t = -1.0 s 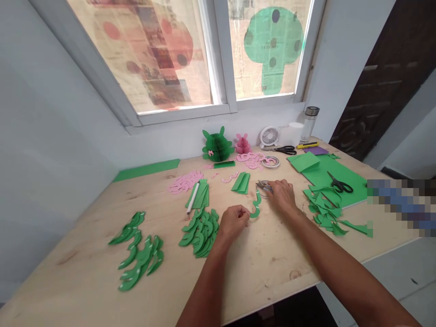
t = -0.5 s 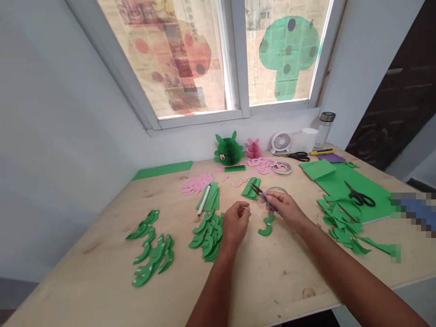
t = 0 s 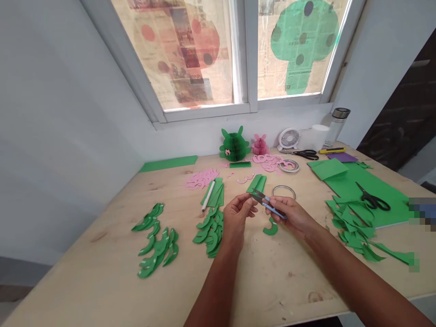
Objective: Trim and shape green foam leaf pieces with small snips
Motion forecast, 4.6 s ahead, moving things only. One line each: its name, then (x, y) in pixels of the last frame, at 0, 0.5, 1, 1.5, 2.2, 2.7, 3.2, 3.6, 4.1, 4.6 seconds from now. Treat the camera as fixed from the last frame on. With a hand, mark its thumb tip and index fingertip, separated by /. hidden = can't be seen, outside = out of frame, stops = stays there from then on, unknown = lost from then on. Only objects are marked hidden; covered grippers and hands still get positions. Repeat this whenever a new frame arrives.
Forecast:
small blue-handled snips: (267, 204) (268, 207) (268, 208) (277, 198) (282, 193) (283, 193) (283, 194) (283, 195) (288, 196) (288, 196)
left hand: (253, 200)/(252, 196) (252, 200)/(252, 200) (252, 200)/(251, 202) (253, 200)/(252, 200) (257, 201)/(255, 196) (264, 205)/(261, 208) (258, 204)/(255, 208) (255, 202)/(252, 213) (257, 202)/(254, 208) (255, 199)/(254, 214)
right hand: (269, 201)/(266, 209) (269, 201)/(266, 209) (270, 203)/(266, 211) (278, 194)/(273, 201) (285, 197)/(282, 191) (285, 198)/(282, 192) (285, 199)/(282, 193) (280, 198)/(276, 191) (268, 210)/(264, 208) (265, 212)/(265, 214)

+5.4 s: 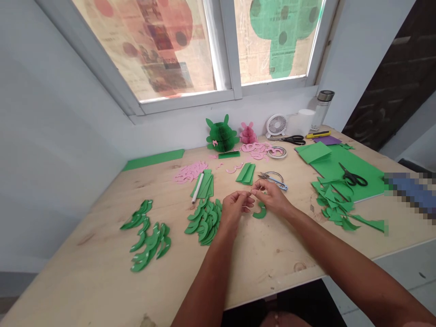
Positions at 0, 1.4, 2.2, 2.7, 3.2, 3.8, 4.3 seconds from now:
left hand: (249, 193)/(251, 196) (250, 192)/(253, 195) (247, 190)/(251, 194) (247, 189)/(254, 192) (240, 188)/(247, 189) (230, 184)/(244, 183) (229, 183)/(242, 182)
right hand: (253, 190)/(254, 194) (253, 192)/(251, 195) (253, 191)/(252, 193) (252, 193)/(250, 194) (252, 193)/(250, 195) (245, 201)/(245, 205) (246, 201)/(244, 206)

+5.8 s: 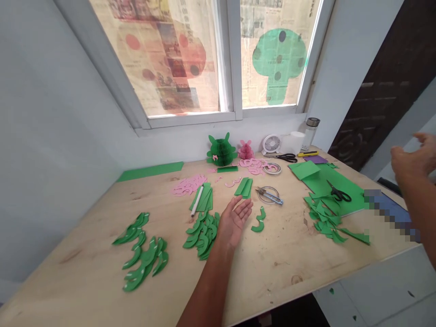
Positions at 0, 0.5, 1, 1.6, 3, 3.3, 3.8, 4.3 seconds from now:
small blue-handled snips: (270, 196) (270, 196) (270, 196) (270, 196) (270, 196) (270, 196) (265, 192) (282, 178)
left hand: (235, 198)/(241, 197) (234, 199)/(242, 199) (235, 200)/(242, 200) (240, 201)/(244, 200) (240, 217)/(243, 218) (250, 223)/(254, 225) (258, 203)/(259, 202) (270, 202)/(271, 203)
right hand: (388, 142)/(408, 133) (284, 178)/(285, 184) (398, 156)/(421, 154) (276, 179)/(275, 185) (261, 191)/(258, 196) (263, 191)/(261, 194) (265, 196)/(265, 192) (279, 181)/(280, 177)

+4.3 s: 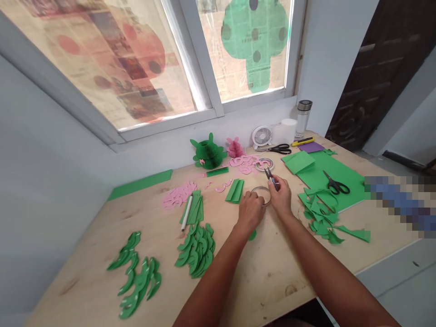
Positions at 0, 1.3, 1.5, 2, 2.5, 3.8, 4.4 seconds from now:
small blue-handled snips: (272, 179) (247, 192) (248, 192) stops
thin roll of double-sided tape: (261, 195) (239, 193) stops
left hand: (262, 206)/(263, 206) (238, 195)/(240, 190) (238, 197)/(241, 191) (236, 197)/(240, 195) stops
right hand: (270, 181)/(271, 176) (249, 195)/(248, 192) (250, 196)/(248, 192) (248, 198)/(246, 194) stops

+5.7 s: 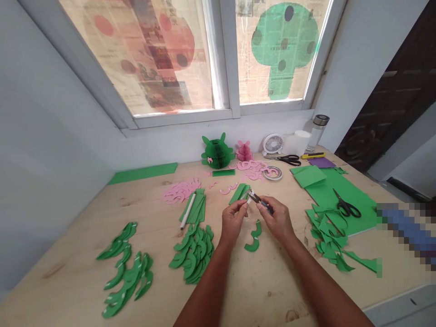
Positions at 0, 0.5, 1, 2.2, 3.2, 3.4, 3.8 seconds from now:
small blue-handled snips: (261, 202) (262, 203) (257, 206) (253, 211) (261, 205) (267, 201) (267, 203)
thin roll of double-sided tape: (248, 201) (252, 203) (255, 206) (255, 206) (255, 206) (255, 206) (265, 206)
left hand: (248, 206)/(250, 204) (258, 215)/(262, 208) (239, 203)/(240, 201) (241, 206)/(243, 207) (239, 202)/(240, 204) (240, 203)/(240, 206) (244, 205)/(244, 208)
right hand: (259, 206)/(257, 200) (260, 207)/(258, 197) (256, 210)/(254, 200) (252, 213)/(251, 206) (263, 209)/(262, 206) (266, 205)/(267, 202) (268, 205)/(268, 203)

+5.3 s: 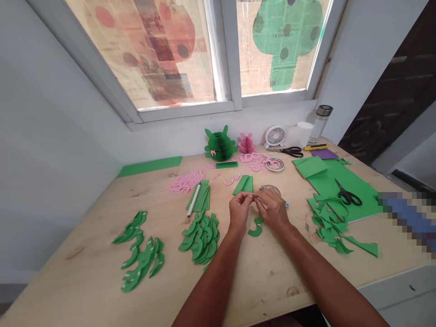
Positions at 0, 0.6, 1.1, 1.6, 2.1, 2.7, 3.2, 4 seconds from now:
small curved green leaf piece: (259, 220) (259, 220) (259, 220) (259, 220) (263, 215) (256, 211) (250, 207) (249, 199)
tiny white piece of tape: (253, 195) (253, 195) (258, 194) (264, 191) (263, 192) (263, 193) (253, 204) (250, 203)
left hand: (253, 195)/(253, 197) (253, 195)/(255, 198) (257, 197)/(259, 199) (259, 219)/(257, 219) (256, 221)/(257, 221) (252, 217)/(257, 215) (252, 204)/(246, 202) (250, 201)/(246, 200)
right hand: (258, 198)/(253, 197) (257, 199)/(254, 198) (260, 196)/(258, 198) (265, 190)/(264, 192) (264, 191)/(263, 193) (262, 192)/(261, 196) (255, 202)/(254, 206) (252, 203)/(252, 206)

